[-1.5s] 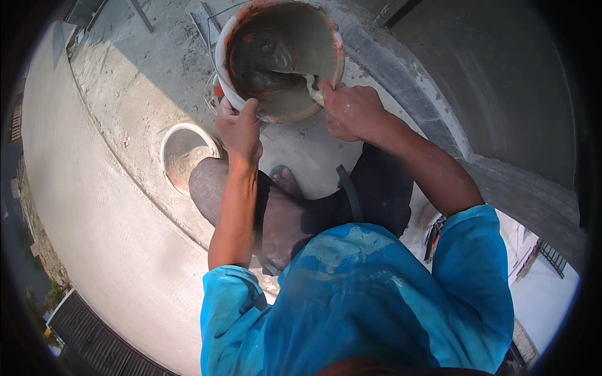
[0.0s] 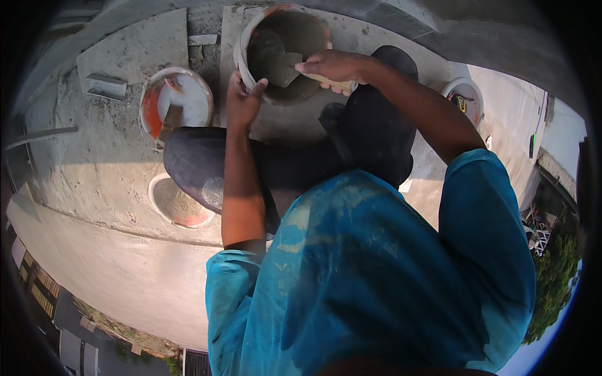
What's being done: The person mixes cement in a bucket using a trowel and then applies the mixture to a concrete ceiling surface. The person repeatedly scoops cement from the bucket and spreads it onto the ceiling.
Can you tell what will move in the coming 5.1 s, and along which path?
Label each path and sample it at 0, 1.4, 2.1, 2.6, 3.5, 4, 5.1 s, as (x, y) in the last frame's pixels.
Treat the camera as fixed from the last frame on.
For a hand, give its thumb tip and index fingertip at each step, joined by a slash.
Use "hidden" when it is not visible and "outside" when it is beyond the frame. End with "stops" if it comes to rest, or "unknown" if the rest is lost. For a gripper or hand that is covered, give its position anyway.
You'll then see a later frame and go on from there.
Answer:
metal trowel with wooden handle: (299, 69) (291, 40) (309, 73) (300, 49) (296, 41) (291, 67) (289, 33)
left hand: (265, 79)/(255, 70) (264, 70)/(253, 59) (273, 71)/(258, 56) (270, 68)/(259, 58) stops
right hand: (300, 67)/(307, 76) (309, 64)/(309, 57) (312, 70)/(318, 76) (315, 63)/(315, 58) (312, 61)/(311, 54) (299, 66)/(305, 60) (306, 49)/(304, 40)

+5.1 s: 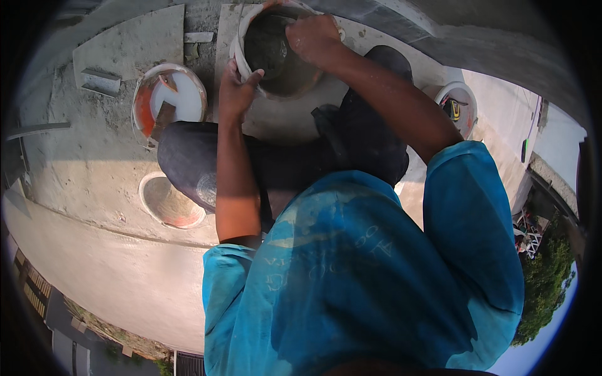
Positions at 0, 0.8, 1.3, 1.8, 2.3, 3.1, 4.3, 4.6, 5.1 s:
metal trowel with wooden handle: (284, 34) (296, 68) (297, 43) (290, 43) (283, 32) (287, 38) (306, 45) (287, 28) (311, 59)
left hand: (260, 71)/(249, 58) (266, 71)/(253, 57) (267, 69)/(253, 55) (262, 70)/(251, 58) (261, 70)/(249, 56) (268, 69)/(252, 54) (276, 67)/(244, 51) (269, 66)/(244, 49) (270, 67)/(244, 48)
right hand: (301, 50)/(299, 41) (301, 69)/(307, 73) (300, 60)/(303, 57) (306, 59)/(304, 54) (305, 51)/(301, 41) (301, 58)/(303, 55) (314, 63)/(315, 52) (301, 55)/(297, 40) (312, 67)/(312, 54)

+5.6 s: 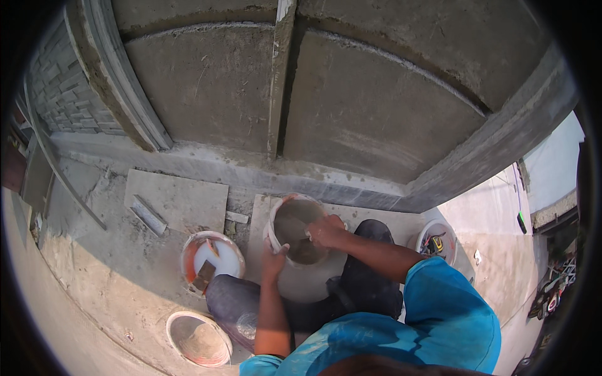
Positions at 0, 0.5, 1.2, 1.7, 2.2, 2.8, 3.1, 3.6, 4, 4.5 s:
cement-stained mixing bucket with wire handle: (296, 229) (303, 233) (299, 230) (302, 234) (306, 234) (305, 237) (302, 234) (269, 226) (257, 216) (255, 223)
metal trowel with wooden handle: (306, 232) (310, 210) (307, 215) (308, 215) (322, 242) (314, 236) (308, 226) (303, 230) (342, 235) (355, 241)
left hand: (288, 247)/(275, 234) (291, 246)/(277, 231) (286, 245)/(277, 238) (288, 247)/(280, 238) (293, 247)/(281, 235) (292, 251)/(284, 244) (289, 249)/(282, 241) (260, 251)/(251, 245) (252, 245)/(239, 234) (250, 250)/(238, 238)
right hand: (314, 239)/(315, 235) (319, 229)/(317, 220) (319, 229)/(317, 226) (319, 234)/(312, 225) (325, 249)/(324, 242) (319, 251)/(320, 248) (315, 244)/(314, 238) (331, 248)/(330, 236) (360, 252)/(357, 243) (370, 239)/(372, 241)

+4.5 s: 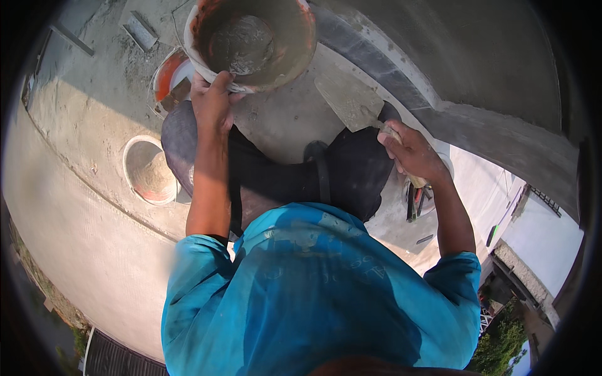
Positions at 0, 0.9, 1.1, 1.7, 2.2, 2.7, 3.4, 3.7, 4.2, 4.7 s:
cement-stained mixing bucket with wire handle: (250, 39) (268, 66) (266, 69) (264, 62) (275, 47) (257, 60) (290, 40) (275, 32) (268, 45) (305, 31)
metal trowel with wooden handle: (364, 113) (291, 58) (300, 47) (311, 80) (318, 51) (366, 12) (322, 52) (327, 43) outside (341, 44)
left hand: (231, 71)/(222, 54) (253, 91)/(242, 75) (262, 100)/(238, 75) (275, 110)/(243, 84) (272, 88)/(249, 71) (255, 93)/(242, 88) (297, 90)/(269, 64) (269, 68)/(254, 59) (264, 80)/(250, 67) (306, 90)/(285, 64)
right hand: (383, 122)/(382, 125) (312, 81)/(311, 69) (314, 80)/(314, 67) (341, 79)/(345, 67) (345, 67)/(354, 56) (386, 18)/(385, 25) (344, 66)/(349, 55) (370, 62)/(376, 51) (446, 3)/(443, 5) (354, 57)/(363, 46)

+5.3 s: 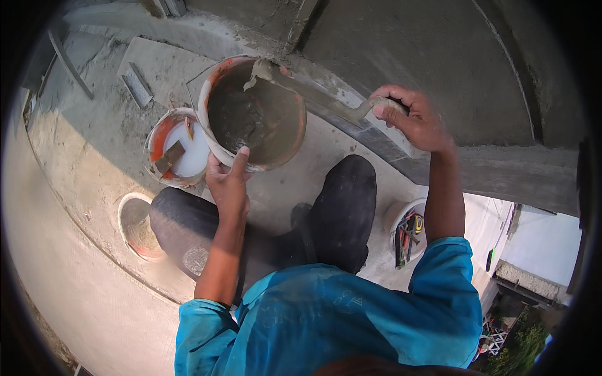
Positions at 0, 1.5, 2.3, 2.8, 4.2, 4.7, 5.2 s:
cement-stained mixing bucket with wire handle: (252, 114) (251, 112) (254, 116) (257, 108) (249, 91) (258, 97) (265, 93)
metal trowel with wooden handle: (334, 103) (366, 83) (337, 46) outside (342, 84) (509, 22) (376, 10)
left hand: (245, 148)/(232, 140) (241, 150)/(229, 143) (242, 154)/(232, 143) (244, 150)/(235, 138) (231, 138)/(221, 125) (240, 142)/(230, 132) (250, 136)/(238, 124)
right hand: (372, 106)/(373, 103) (405, 88)/(400, 89) (344, 71)/(356, 58) (405, 39)/(421, 29) (402, 100)/(402, 89) (519, 31)/(509, 35) (396, 44)/(414, 34)

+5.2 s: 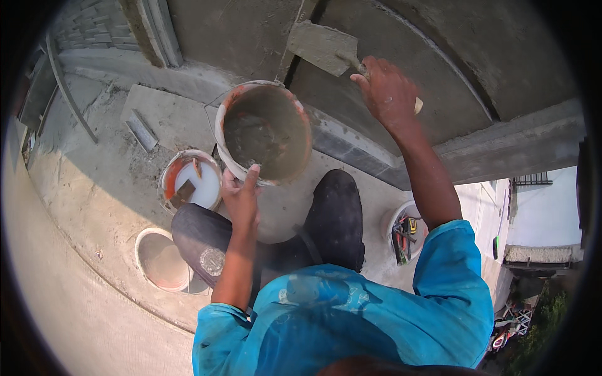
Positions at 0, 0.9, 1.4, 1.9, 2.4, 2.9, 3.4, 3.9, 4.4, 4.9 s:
cement-stained mixing bucket with wire handle: (263, 133) (265, 141) (260, 127) (237, 119) (231, 122) (247, 141) (243, 143) (246, 144) (259, 138) (255, 140)
metal trowel with wooden handle: (339, 55) (366, 24) (331, 101) (340, 170) (338, 101) (331, 18) (363, 29) (368, 33) (288, 164) (313, 138)
left hand: (257, 168)/(245, 160) (252, 170)/(244, 162) (245, 157)/(237, 150) (231, 150)/(219, 143) (228, 156)/(216, 149) (240, 174)/(228, 163) (237, 177)/(226, 167) (239, 178)/(229, 170) (250, 174)/(240, 165) (258, 181)/(247, 167)
right hand: (357, 78)/(369, 67) (388, 37)/(399, 28) (342, 138)/(350, 126) (353, 188)/(353, 180) (365, 134)/(362, 127) (364, 25)/(373, 26) (386, 53)/(397, 44) (389, 54)/(398, 47) (318, 160)/(319, 167) (328, 159)/(335, 150)

